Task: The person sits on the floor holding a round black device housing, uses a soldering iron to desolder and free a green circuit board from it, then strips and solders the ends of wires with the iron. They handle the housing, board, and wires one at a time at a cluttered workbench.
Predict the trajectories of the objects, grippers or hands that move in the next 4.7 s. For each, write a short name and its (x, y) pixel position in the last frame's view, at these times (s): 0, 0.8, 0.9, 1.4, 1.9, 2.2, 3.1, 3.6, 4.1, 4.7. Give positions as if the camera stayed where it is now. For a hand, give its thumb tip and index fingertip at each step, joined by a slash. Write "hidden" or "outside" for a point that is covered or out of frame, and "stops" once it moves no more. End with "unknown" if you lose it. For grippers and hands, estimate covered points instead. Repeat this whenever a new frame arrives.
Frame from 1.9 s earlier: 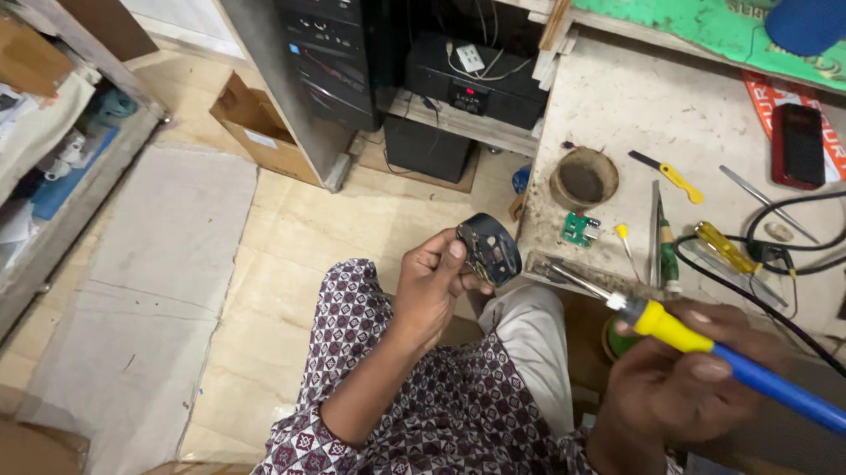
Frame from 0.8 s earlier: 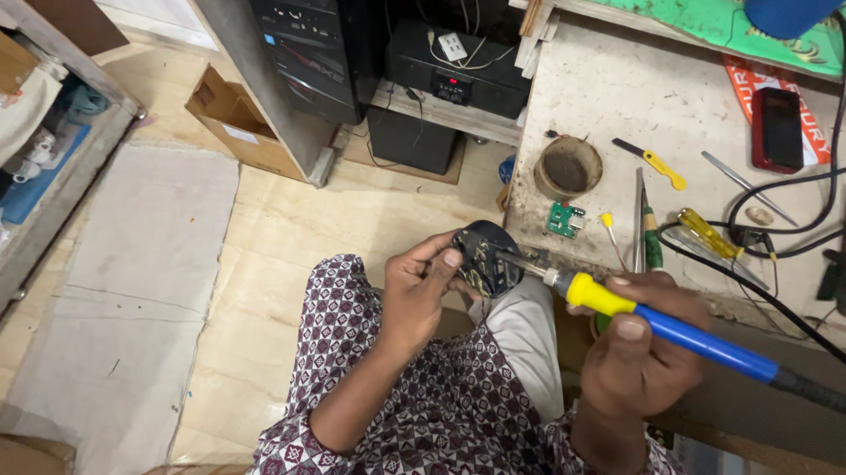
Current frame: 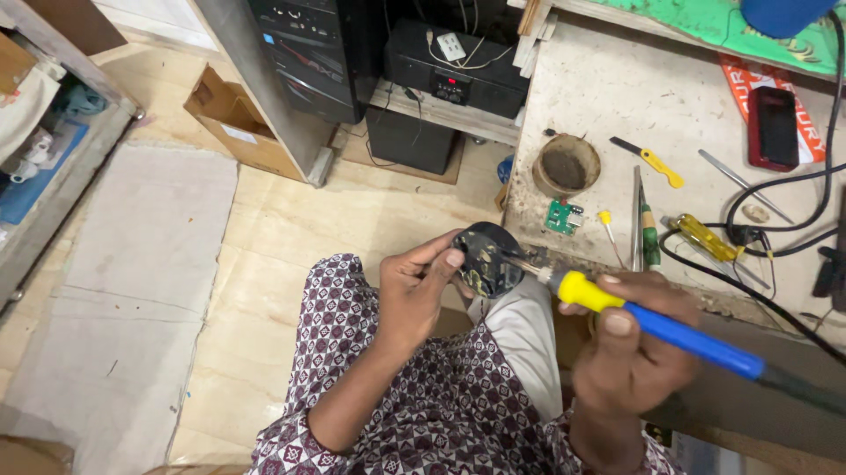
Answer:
blue and yellow soldering iron: (629, 309) (623, 313) (616, 316) (615, 316) (617, 314) (616, 316) (612, 320) (621, 321) (617, 328) (616, 329)
right hand: (615, 313)/(613, 295) (607, 313)/(605, 293) (602, 312)/(600, 294) (600, 316)/(599, 298) (598, 312)/(602, 291) (601, 314)/(605, 293) (597, 313)/(598, 298) (606, 315)/(606, 298) stops

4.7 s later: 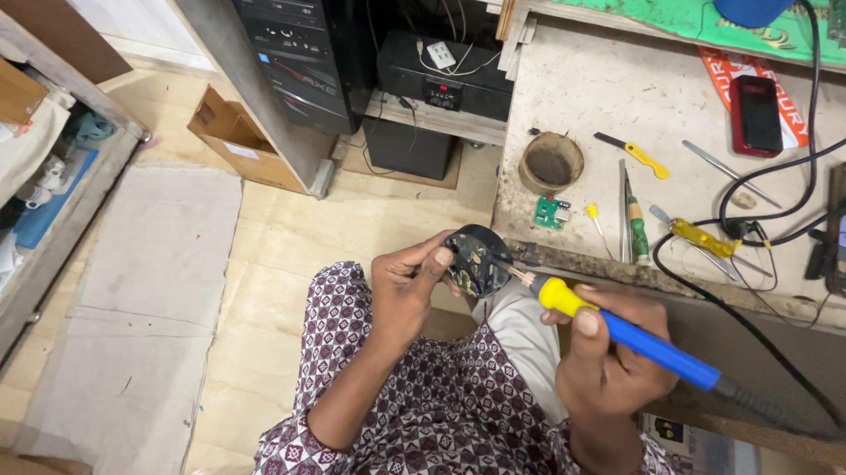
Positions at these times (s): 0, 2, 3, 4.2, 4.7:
round black device housing: (476, 261) (388, 283) (427, 304) (438, 314) (444, 318)
small yellow connector with wires: (594, 214) (594, 214) (558, 329) (447, 329) (444, 324)
left hand: (448, 251)/(457, 230) (359, 280)/(385, 271) (392, 305)/(418, 289) (404, 315)/(421, 287) (412, 319)/(423, 289)

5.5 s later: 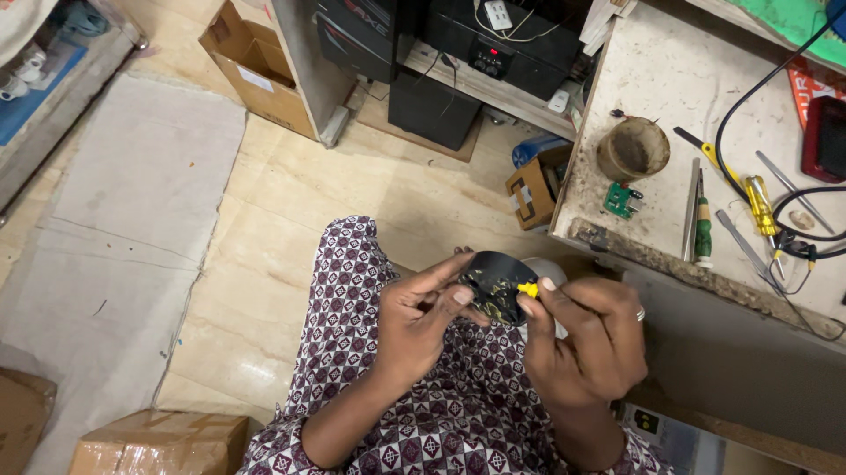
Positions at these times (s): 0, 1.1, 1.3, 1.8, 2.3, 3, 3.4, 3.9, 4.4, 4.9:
small yellow connector with wires: (527, 289) (511, 288) (517, 291) (513, 296) (505, 298) (506, 308) (507, 310) (512, 314) (515, 315) (514, 326)
left hand: (468, 289)/(473, 254) (460, 280)/(474, 255) (464, 280)/(477, 257) (487, 289)/(483, 235) (507, 312)/(488, 242) (500, 324)/(493, 247) (505, 326)/(491, 253) (505, 329)/(493, 255) (518, 319)/(499, 261) (516, 333)/(502, 256)
right hand: (524, 289)/(548, 287) (520, 298)/(527, 280) (532, 295)/(537, 282) (530, 301)/(522, 278) (517, 302)/(509, 282) (518, 313)/(514, 289) (514, 316)/(513, 291) (521, 318)/(517, 291) (523, 322)/(518, 295) (531, 327)/(523, 296)

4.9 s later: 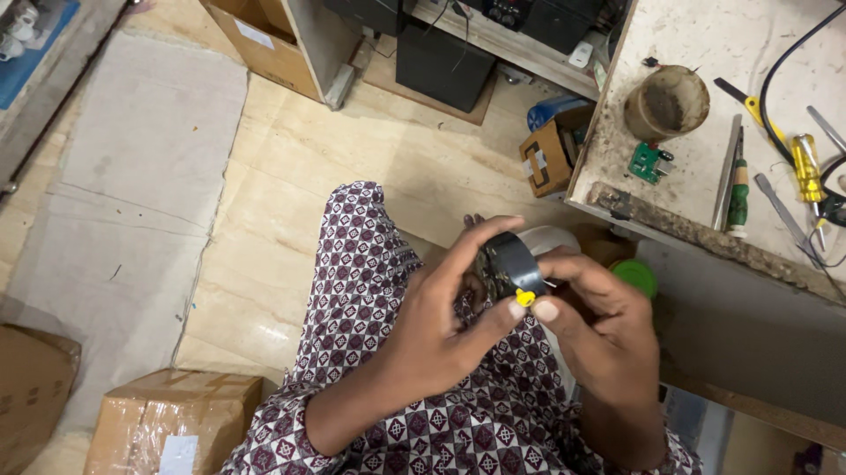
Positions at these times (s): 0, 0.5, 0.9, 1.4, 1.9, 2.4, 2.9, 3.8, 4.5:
round black device housing: (512, 268) (510, 274) (504, 280) (513, 276) (504, 264) (507, 272) (503, 273) (493, 296) (495, 295)
left hand: (527, 306)/(515, 223) (538, 315)/(512, 231) (517, 321)/(503, 239) (524, 316)/(506, 236) (521, 293)/(499, 225) (519, 296)/(511, 228) (504, 287)/(497, 231) (515, 276)/(519, 263) (510, 259)/(513, 268)
right hand: (544, 299)/(536, 266) (537, 304)/(525, 277) (531, 312)/(521, 286) (540, 307)/(534, 282) (530, 293)/(526, 265) (543, 295)/(525, 269) (543, 290)/(534, 265) (539, 310)/(524, 282) (527, 307)/(543, 253)

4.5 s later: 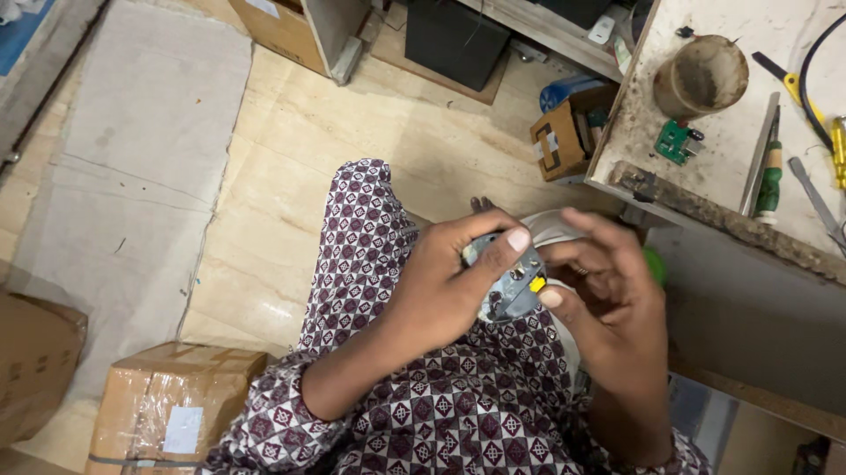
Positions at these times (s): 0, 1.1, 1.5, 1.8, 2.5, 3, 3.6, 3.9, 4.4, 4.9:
round black device housing: (508, 277) (491, 282) (491, 272) (498, 253) (483, 242) (462, 246) (451, 250) (451, 254) (443, 256) (440, 267)
small yellow connector with wires: (537, 284) (515, 281) (519, 270) (514, 261) (501, 230) (478, 235) (467, 238) (466, 242) (457, 244) hidden
left hand: (526, 239)/(527, 249) (495, 246)/(505, 269) (494, 218)/(513, 253) (479, 220)/(516, 210) (472, 255)/(481, 203) (442, 236)/(467, 212) (433, 245)/(455, 225) (439, 254)/(455, 224) (432, 257)/(451, 233) (433, 267)/(448, 244)
right hand: (541, 291)/(559, 234) (509, 295)/(521, 272) (511, 275)/(531, 250) (523, 238)/(532, 222) (499, 246)/(510, 244) (491, 254)/(504, 265) (475, 259)/(485, 242) (465, 251)/(481, 240) (457, 256)/(474, 246) (457, 262)/(477, 254)

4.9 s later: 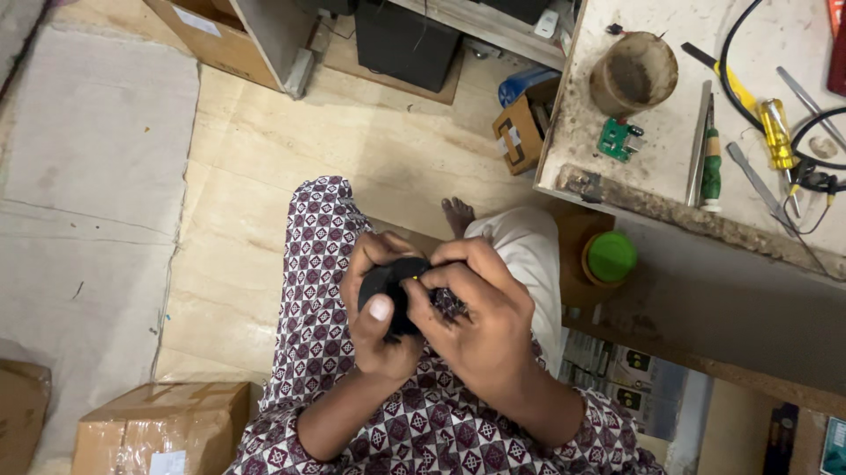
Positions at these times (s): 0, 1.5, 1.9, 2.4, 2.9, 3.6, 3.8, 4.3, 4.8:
round black device housing: (395, 293) (409, 266) (393, 275) (377, 279) (374, 286) (401, 292) (401, 294) (400, 300) (408, 304)
small yellow connector with wires: hidden (427, 256) (405, 261) (385, 262) (385, 272) hidden hidden hidden hidden
small green circuit board: (617, 140) (632, 141) (542, 261) (442, 283) (435, 264) (387, 310) (383, 317) (377, 314) (384, 313)
left hand: (384, 297)/(403, 266) (366, 248)/(424, 223) (354, 269)/(404, 224) (332, 285)/(377, 222) (325, 258)/(381, 231) (361, 259)/(408, 242) (362, 261)/(409, 242) (364, 266)/(415, 247) (375, 271)/(421, 247)
right hand: (413, 284)/(431, 274) (628, 156)/(664, 144) (562, 264)/(573, 246) (456, 291)/(466, 264) (451, 266)/(468, 241) (423, 307)/(395, 284) (416, 308)/(387, 286) (399, 305)/(392, 283) (406, 304)/(405, 288)

